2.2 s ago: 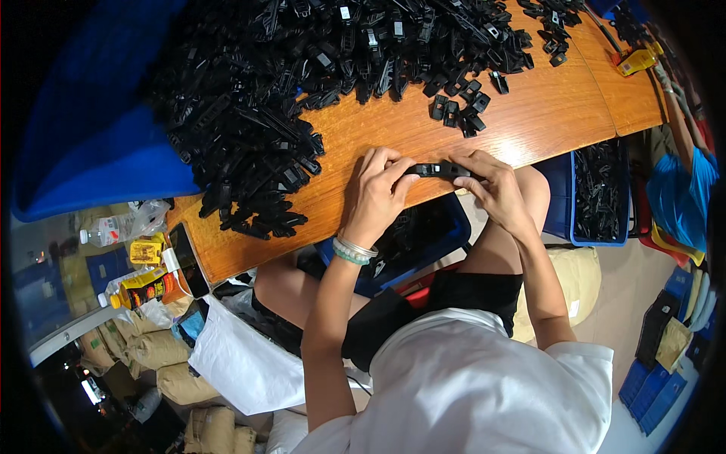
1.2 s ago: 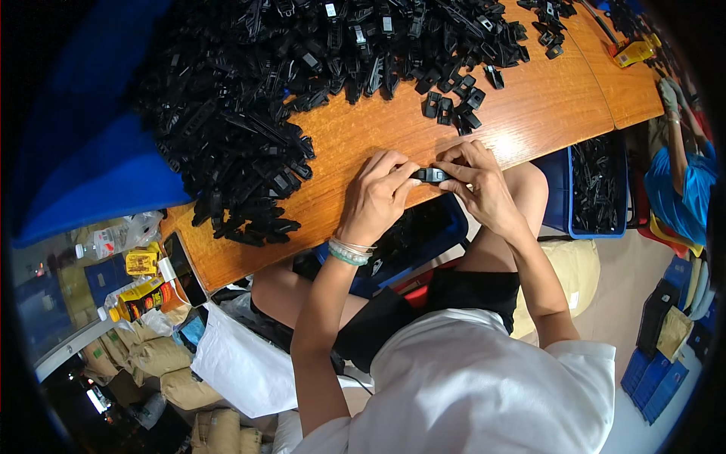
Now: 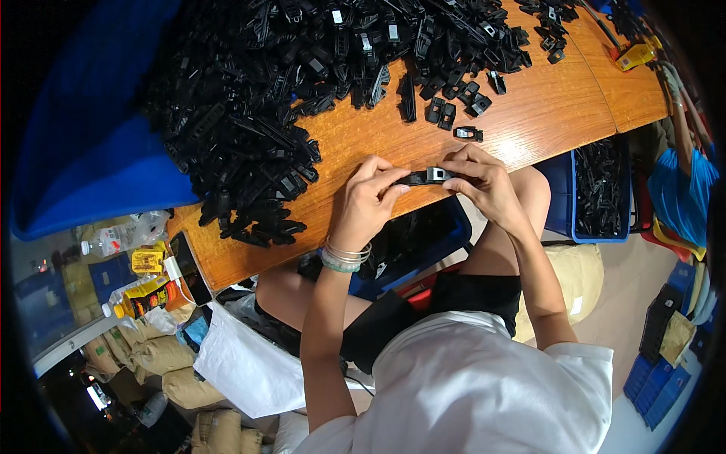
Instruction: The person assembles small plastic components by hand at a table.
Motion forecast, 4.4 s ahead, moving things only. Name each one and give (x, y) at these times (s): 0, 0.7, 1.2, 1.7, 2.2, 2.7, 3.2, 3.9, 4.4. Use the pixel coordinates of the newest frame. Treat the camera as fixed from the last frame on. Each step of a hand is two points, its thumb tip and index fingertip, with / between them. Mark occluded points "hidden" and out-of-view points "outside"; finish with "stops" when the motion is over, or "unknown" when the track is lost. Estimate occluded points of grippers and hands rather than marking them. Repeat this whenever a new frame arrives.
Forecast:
long black plastic clip body: (414, 178) (408, 202) (408, 202) (408, 202) (408, 202) hidden hidden hidden hidden
small black plastic clip cap: (438, 175) (430, 198) (430, 198) (430, 198) (430, 198) hidden hidden hidden hidden
long black plastic clip body: (406, 98) (406, 98) (416, 126) (425, 155) (422, 162) hidden hidden hidden hidden
small black plastic clip cap: (467, 134) (467, 134) (461, 145) (449, 163) (438, 163) hidden hidden hidden hidden
long black plastic clip body: hidden hidden hidden hidden hidden (393, 101) (403, 157) (426, 161) (412, 187)
small black plastic clip cap: hidden hidden hidden hidden hidden hidden (448, 131) (452, 163) (431, 181)
left hand: (405, 189)/(404, 174) (423, 131)/(404, 120) (400, 143)/(400, 133) (416, 161)/(413, 142) (422, 162)/(422, 140) (398, 118)/(390, 104) (392, 164)/(397, 141) (407, 169)/(410, 154) (415, 173)/(412, 156)
right hand: (446, 185)/(441, 165) (469, 161)/(467, 137) (454, 158)/(456, 136) (454, 177)/(455, 155) (446, 179)/(444, 157) (459, 136)/(466, 113) (441, 144)/(448, 121) (458, 171)/(453, 153) (441, 182)/(431, 167)

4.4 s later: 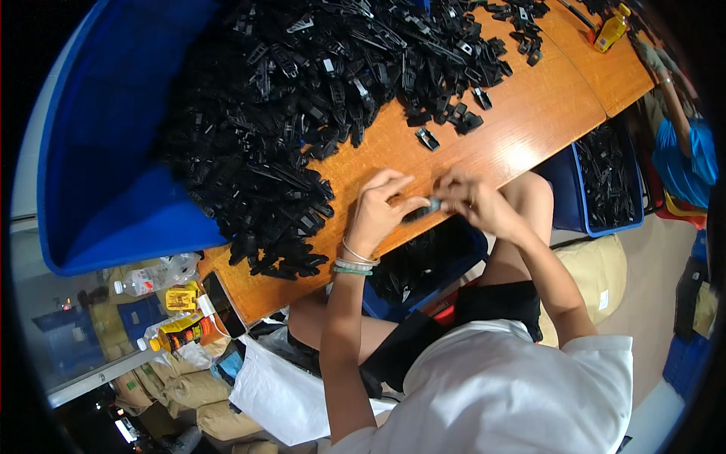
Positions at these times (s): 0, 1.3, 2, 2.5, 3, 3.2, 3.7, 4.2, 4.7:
long black plastic clip body: hidden (397, 190) (410, 240) (410, 240) (410, 240) (410, 240) (410, 240) hidden hidden
small black plastic clip cap: (428, 138) (412, 185) (421, 241) (421, 241) (421, 241) (421, 241) (421, 241) hidden hidden
long black plastic clip body: hidden (404, 153) (404, 175) (419, 189) (434, 193) (437, 202) (431, 197) hidden hidden
small black plastic clip cap: hidden hidden (466, 132) (449, 175) (456, 198) (461, 204) (442, 205) hidden hidden
long black plastic clip body: hidden hidden (433, 141) (433, 141) (433, 141) (433, 141) (433, 141) (438, 146) (415, 188)
small black plastic clip cap: hidden hidden hidden (464, 134) (464, 134) (464, 134) (464, 134) (462, 135) (463, 165)
left hand: (418, 199)/(414, 184) (402, 195)/(401, 183) (409, 198)/(403, 183) (407, 208)/(400, 203) (431, 202)/(425, 187) (427, 205)/(422, 198) (422, 205)/(421, 199) (428, 157)/(438, 135) (426, 191)/(410, 177)
right hand: (444, 203)/(432, 191) (424, 193)/(416, 176) (476, 140)/(472, 123) (456, 188)/(453, 171) (459, 210)/(460, 192) (463, 218)/(465, 201) (451, 216)/(453, 198) (472, 147)/(469, 127) (468, 172)/(461, 157)

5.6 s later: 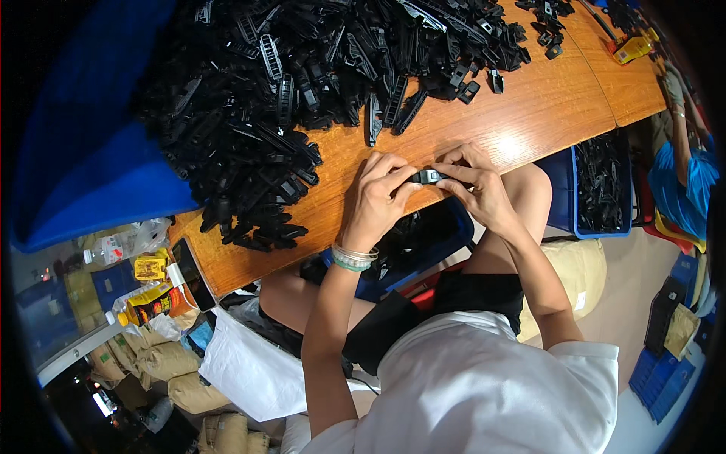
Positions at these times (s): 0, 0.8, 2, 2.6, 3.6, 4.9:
long black plastic clip body: (410, 111) (423, 142) hidden hidden hidden hidden
small black plastic clip cap: (468, 92) (469, 131) hidden hidden hidden hidden
long black plastic clip body: (395, 101) (395, 101) (415, 131) (420, 165) (407, 191) (407, 191)
small black plastic clip cap: hidden hidden (441, 118) (455, 141) (422, 201) (422, 201)
long black plastic clip body: (372, 119) (372, 119) (372, 119) (372, 119) (395, 144) (401, 186)
small black plastic clip cap: hidden hidden hidden hidden (431, 128) (431, 149)
left hand: (418, 188)/(413, 170) (413, 154)/(407, 143) (414, 146)/(405, 141) (405, 173)/(400, 158) (392, 167)/(390, 150) (384, 198)/(380, 186)
right hand: (443, 184)/(434, 167) (480, 122)/(471, 117) (449, 122)/(438, 111) (460, 151)/(463, 131) (436, 136)/(433, 117) (429, 167)/(428, 147)

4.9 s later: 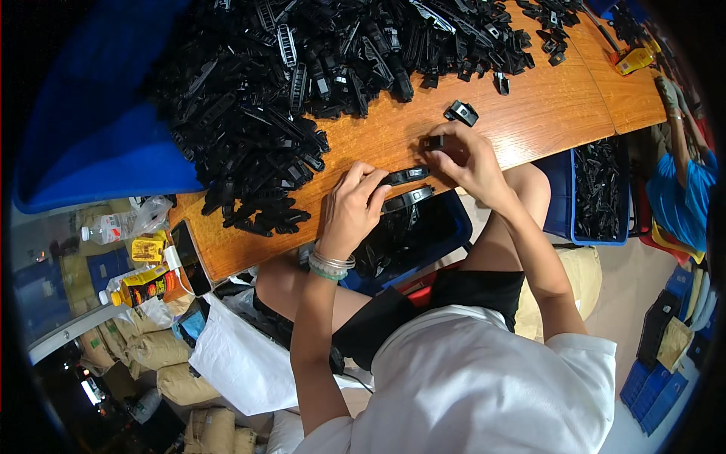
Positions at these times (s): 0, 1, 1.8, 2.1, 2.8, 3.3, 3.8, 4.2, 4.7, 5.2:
small black plastic clip cap: (462, 112) (462, 112) (451, 124) (444, 120) (418, 168) hidden hidden hidden hidden hidden
long black plastic clip body: hidden hidden hidden hidden (397, 111) (397, 111) (428, 159) (414, 144) (403, 194) hidden
small black plastic clip cap: hidden hidden hidden hidden (438, 126) (438, 126) (470, 123) (440, 146) (425, 187) hidden
left hand: (386, 189)/(383, 177) (360, 120)/(364, 98) (406, 191)/(413, 169) (403, 179)/(399, 164) (378, 182)/(374, 170) (390, 154)/(387, 132) (425, 160)/(426, 154) (404, 148)/(403, 133) (408, 152)/(391, 133) (379, 152)/(370, 142)
right hand: (432, 161)/(431, 142) (451, 166)/(447, 161) (466, 136)/(466, 127) (456, 131)/(456, 115) (430, 179)/(424, 162) (435, 167)/(429, 157) (476, 125)/(471, 115) (446, 157)/(444, 136) (439, 177)/(430, 167) (443, 107)/(443, 95)

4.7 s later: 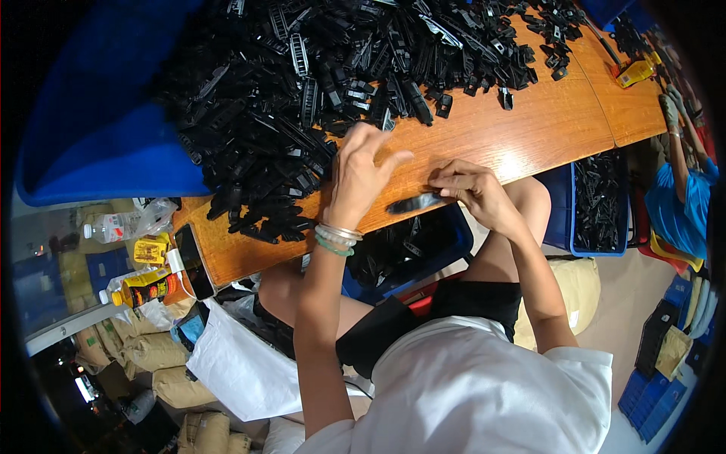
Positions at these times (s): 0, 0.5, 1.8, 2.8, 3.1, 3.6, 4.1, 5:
long black plastic clip body: hidden (388, 144) (398, 218) hidden hidden hidden hidden hidden
small black plastic clip cap: (444, 106) (445, 109) (419, 208) hidden hidden hidden hidden hidden
small black plastic clip cap: hidden hidden hidden (455, 150) (444, 161) hidden hidden hidden
left hand: (414, 164)/(398, 145) (385, 163)/(377, 153) (394, 135)/(392, 112) (421, 169)/(418, 151) (414, 173)/(413, 161) (437, 184)/(430, 154) (494, 177)/(505, 146) (479, 177)/(485, 144)
right hand: (443, 189)/(435, 178) (449, 119)/(449, 108) (441, 130)/(434, 115) (462, 156)/(461, 137) (453, 168)/(448, 151) (499, 109)/(489, 98) (477, 26)/(472, 26) (540, 49)/(538, 41)

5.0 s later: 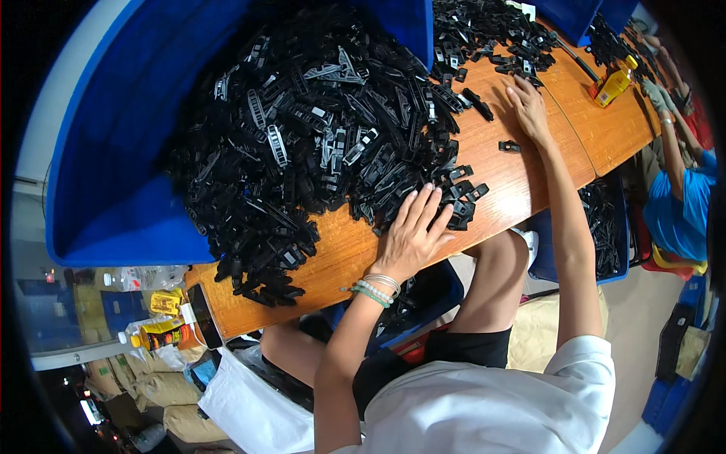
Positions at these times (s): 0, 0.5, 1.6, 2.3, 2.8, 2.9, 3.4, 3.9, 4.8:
long black plastic clip body: hidden hidden (383, 262) (374, 279) hidden hidden hidden hidden hidden
small black plastic clip cap: hidden hidden (407, 256) (389, 289) hidden hidden hidden hidden hidden
long black plastic clip body: hidden hidden hidden hidden hidden hidden (371, 178) (352, 258) (384, 268)
left hand: (449, 237)/(450, 206) (384, 175)/(372, 161) (380, 270)/(372, 254) (353, 269)/(356, 258) (381, 195)/(381, 183) (386, 183)/(384, 169) (377, 181)/(373, 168) (344, 267)/(339, 250) (373, 276)/(368, 265)
right hand: (504, 89)/(503, 79) (481, 140)/(478, 124) (406, 266)/(404, 250) (399, 285)/(395, 267) (464, 247)/(469, 242) (534, 235)/(539, 225) (525, 274)/(521, 275) (527, 242)/(528, 235) (401, 255)/(406, 243)

